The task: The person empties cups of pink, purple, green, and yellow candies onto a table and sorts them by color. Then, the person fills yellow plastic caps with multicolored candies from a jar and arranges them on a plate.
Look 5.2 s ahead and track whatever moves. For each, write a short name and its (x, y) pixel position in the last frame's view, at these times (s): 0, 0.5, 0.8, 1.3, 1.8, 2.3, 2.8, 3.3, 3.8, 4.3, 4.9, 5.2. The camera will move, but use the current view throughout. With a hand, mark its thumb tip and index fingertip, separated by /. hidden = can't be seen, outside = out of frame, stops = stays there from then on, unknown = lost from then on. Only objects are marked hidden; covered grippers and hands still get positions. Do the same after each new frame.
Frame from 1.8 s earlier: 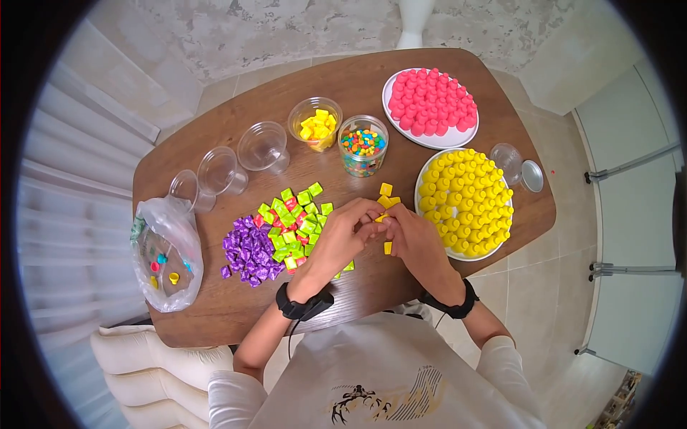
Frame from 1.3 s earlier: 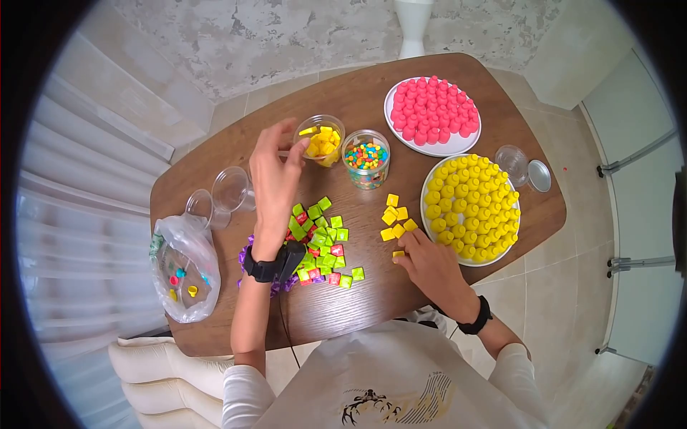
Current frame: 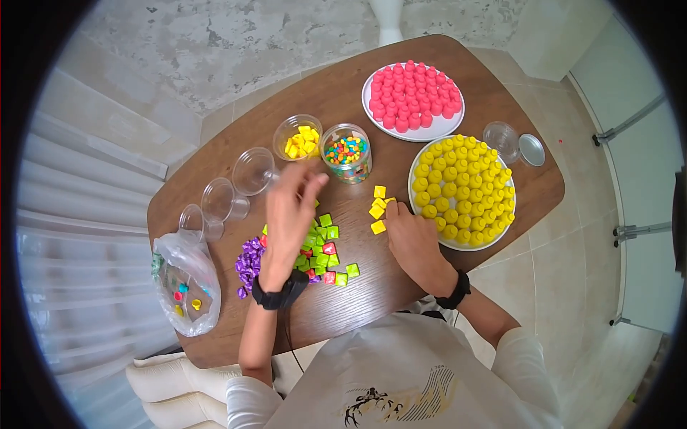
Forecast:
yellow square candy: hidden hidden (390, 225) (346, 190) (288, 146) hidden hidden hidden hidden hidden hidden hidden
yellow square candy: (378, 226) (378, 226) (378, 226) (378, 226) (374, 228) (379, 230) (284, 144) hidden hidden hidden hidden hidden
yellow square candy: (376, 211) (376, 211) (376, 211) (376, 211) (376, 211) (376, 211) (374, 210) (374, 212) (292, 148) hidden hidden hidden
yellow square candy: (379, 203) (379, 203) (379, 203) (379, 203) (379, 203) (379, 203) (379, 203) (379, 203) (379, 203) (373, 206) (286, 141) hidden
left hand: (318, 179)/(315, 166) (365, 224)/(367, 219) (369, 230)/(372, 222) (369, 229)/(373, 218) (288, 155)/(290, 149) (367, 233)/(366, 217) (292, 159)/(286, 152) (360, 218)/(357, 206) (297, 159)/(288, 152) (350, 219)/(348, 199) (287, 154)/(281, 146) (318, 175)/(303, 156)
right hand: (392, 226)/(392, 212) (396, 234)/(395, 222) (399, 232)/(399, 222) (390, 230)/(389, 218) (376, 229)/(383, 214) (384, 236)/(383, 221) (376, 218)/(380, 205) (382, 219)/(381, 207) (381, 212)/(389, 200) (381, 217)/(384, 202) (381, 199)/(386, 188) (386, 202)/(382, 191)

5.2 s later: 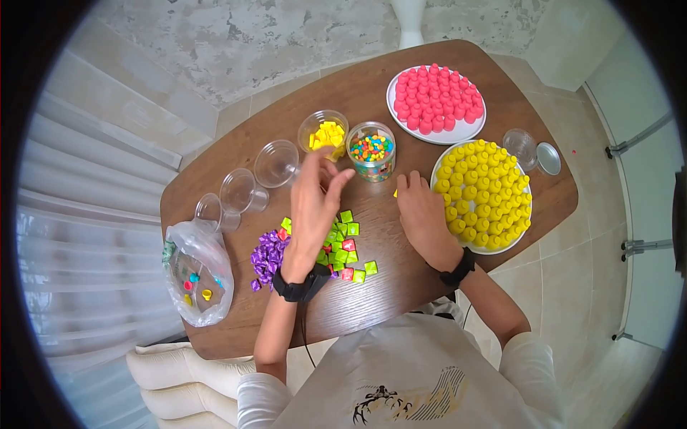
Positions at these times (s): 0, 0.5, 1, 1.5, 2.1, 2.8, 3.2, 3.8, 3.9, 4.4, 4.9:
yellow square candy: (396, 193) (381, 199) (315, 150) hidden hidden hidden hidden hidden hidden hidden hidden
yellow square candy: hidden hidden (409, 205) (391, 199) (312, 129) hidden hidden hidden hidden hidden hidden
yellow square candy: hidden hidden hidden hidden hidden (373, 212) (306, 119) hidden hidden hidden hidden
green square candy: (353, 228) (353, 228) (353, 228) (353, 228) (353, 228) (353, 228) (353, 228) (352, 231) (347, 224) (276, 170) (288, 166)
left hand: (345, 171)/(330, 151) (376, 207)/(377, 198) (335, 152)/(318, 125) (387, 217)/(387, 195) (329, 136)/(306, 110) (368, 216)/(371, 208) (303, 131)/(289, 108) (344, 225)/(343, 215) (348, 230)/(345, 218) (274, 177)/(272, 171) (338, 231)/(338, 221)
right hand: (408, 202)/(405, 191) (389, 205)/(392, 195) (421, 212)/(417, 201) (398, 204)/(400, 196) (427, 229)/(422, 216) (379, 219)/(380, 199) (373, 234)/(376, 223) (358, 233)/(362, 221) (356, 232)/(360, 221) (358, 248)/(362, 237) (373, 269)/(375, 255)

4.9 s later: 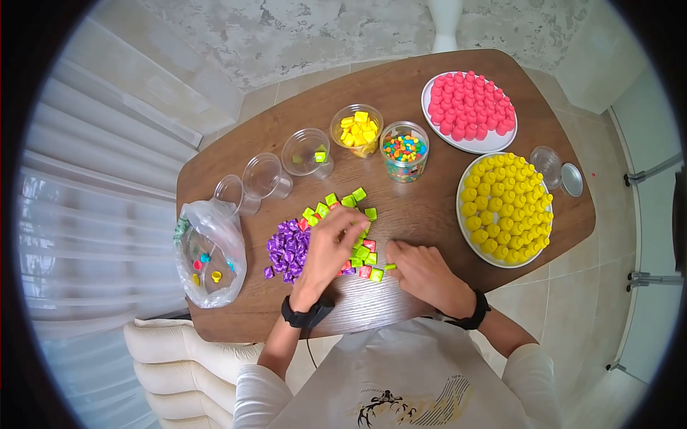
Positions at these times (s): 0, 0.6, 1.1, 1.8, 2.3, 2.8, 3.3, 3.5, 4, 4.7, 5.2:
green square candy: (390, 267) (295, 153) hidden hidden hidden hidden hidden hidden hidden hidden hidden
green square candy: (370, 213) (370, 213) (372, 215) (296, 155) hidden hidden hidden hidden hidden hidden hidden
green square candy: (359, 194) (359, 194) (359, 194) (359, 194) (366, 199) (338, 194) hidden hidden hidden hidden hidden
green square candy: hidden hidden hidden (354, 214) (354, 214) (354, 214) (353, 221) (352, 213) (303, 156) hidden hidden
green square candy: hidden hidden hidden hidden hidden hidden hidden hidden (358, 230) (357, 220) (314, 165)
left hand: (363, 228)/(363, 218) (290, 160)/(289, 148) (348, 210)/(350, 197) (296, 163)/(293, 159) (334, 194)/(335, 187) (334, 195)/(335, 191) (331, 197)/(327, 190) (352, 221)/(350, 208) (298, 166)/(292, 151) (354, 224)/(355, 218) (309, 188)/(299, 166)
right hand: (392, 270)/(395, 256) (378, 218)/(381, 203) (379, 221)/(379, 201) (375, 208)/(377, 194) (365, 201)/(371, 188) (365, 219)/(369, 207) (353, 231)/(368, 219) (359, 218)/(365, 213) (358, 237)/(370, 222) (360, 228)/(365, 218) (368, 232)/(373, 217)

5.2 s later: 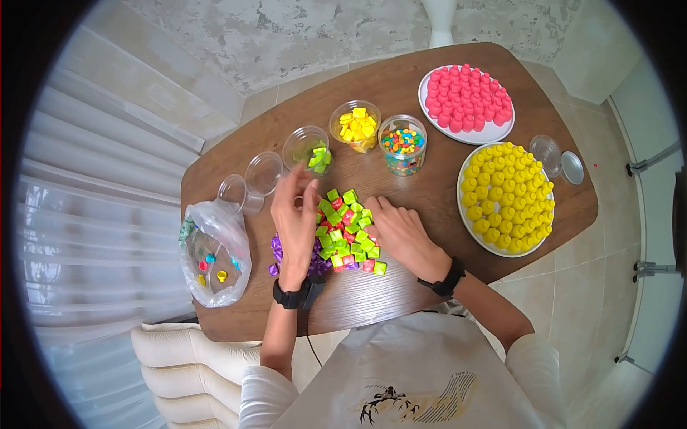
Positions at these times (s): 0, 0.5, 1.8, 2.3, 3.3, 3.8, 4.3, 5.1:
green square candy: hidden hidden (355, 227) (355, 227) (359, 224) (356, 213) (313, 158) hidden
green square candy: (350, 196) (350, 196) (350, 196) (350, 196) (350, 196) (350, 196) (349, 198) (297, 156)
left hand: (310, 183)/(299, 163) (363, 215)/(362, 206) (316, 185)/(313, 173) (348, 212)/(346, 196) (351, 213)/(351, 204) (349, 210)/(348, 203) (323, 181)/(316, 166) (299, 164)/(295, 157)
right hand: (370, 226)/(374, 211) (374, 221)/(373, 210) (370, 218)/(372, 205) (370, 216)/(372, 207) (359, 227)/(366, 217) (362, 210)/(365, 212) (354, 204)/(354, 189) (362, 200)/(362, 184)

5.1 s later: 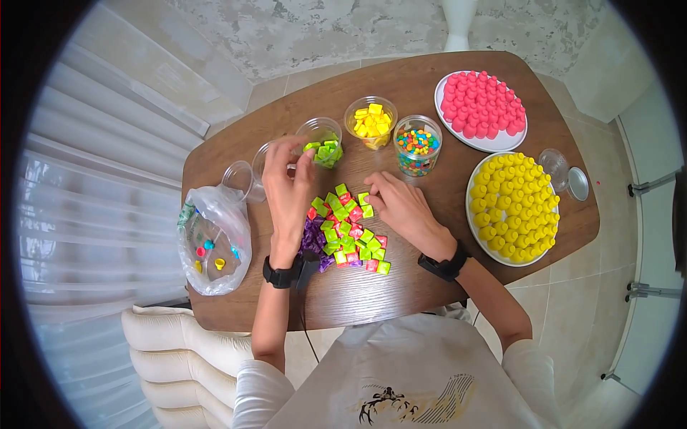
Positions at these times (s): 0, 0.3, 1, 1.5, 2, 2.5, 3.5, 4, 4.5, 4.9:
green square candy: (364, 198) (366, 198) (309, 144) hidden hidden hidden hidden hidden hidden hidden
green square candy: (367, 211) (367, 211) (367, 211) (370, 213) (313, 144) hidden hidden hidden hidden hidden
green square candy: hidden hidden (342, 213) (342, 213) (342, 213) (342, 213) (342, 213) (346, 208) (314, 149) hidden
left hand: (312, 155)/(308, 147) (338, 178)/(339, 164) (310, 153)/(304, 136) (354, 205)/(357, 191) (319, 159)/(316, 145) (343, 191)/(344, 180) (338, 184)/(334, 169) (335, 192)/(336, 186) (316, 158)/(304, 134) (322, 176)/(321, 163)
right hand: (371, 197)/(373, 182) (371, 204)/(374, 192) (371, 208)/(375, 198) (375, 215)/(374, 202) (367, 209)/(366, 197) (363, 208)/(362, 197) (350, 214)/(356, 201) (351, 212)/(354, 197) (347, 215)/(351, 203) (355, 232)/(354, 217)

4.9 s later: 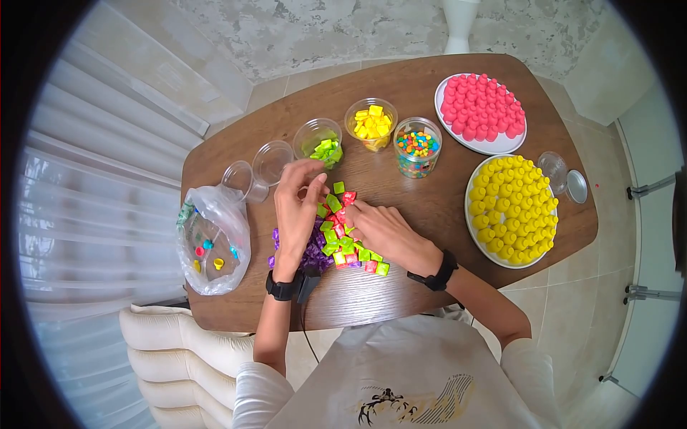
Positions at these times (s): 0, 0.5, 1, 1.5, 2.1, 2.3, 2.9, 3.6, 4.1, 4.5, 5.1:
green square candy: hidden (354, 230) (355, 229) (351, 193) hidden hidden hidden hidden hidden hidden hidden
green square candy: (339, 188) hidden hidden hidden (339, 187) (338, 192) (335, 174) hidden hidden hidden hidden
green square candy: hidden hidden hidden hidden hidden hidden hidden (331, 200) (317, 149) hidden hidden
green square candy: hidden hidden hidden hidden (331, 201) (331, 201) (331, 201) (331, 201) (331, 201) (332, 194) (334, 182)
left hand: (322, 177)/(321, 164) (335, 191)/(339, 186) (340, 194)/(342, 191) (345, 191)/(347, 180) (325, 172)/(324, 168) (324, 180)/(324, 176) (324, 175)/(326, 170) (325, 178)/(323, 168) (312, 147)/(314, 140) (311, 162)/(310, 151) (328, 172)/(332, 169)
right hand: (355, 234)/(353, 218) (362, 224)/(356, 212) (357, 232)/(359, 218) (359, 203)/(362, 191) (343, 189)/(344, 179) (341, 193)/(341, 182) (333, 178)/(339, 158) (342, 200)/(341, 191) (333, 178)/(336, 172) (334, 199)/(331, 194) (339, 179)/(345, 166)

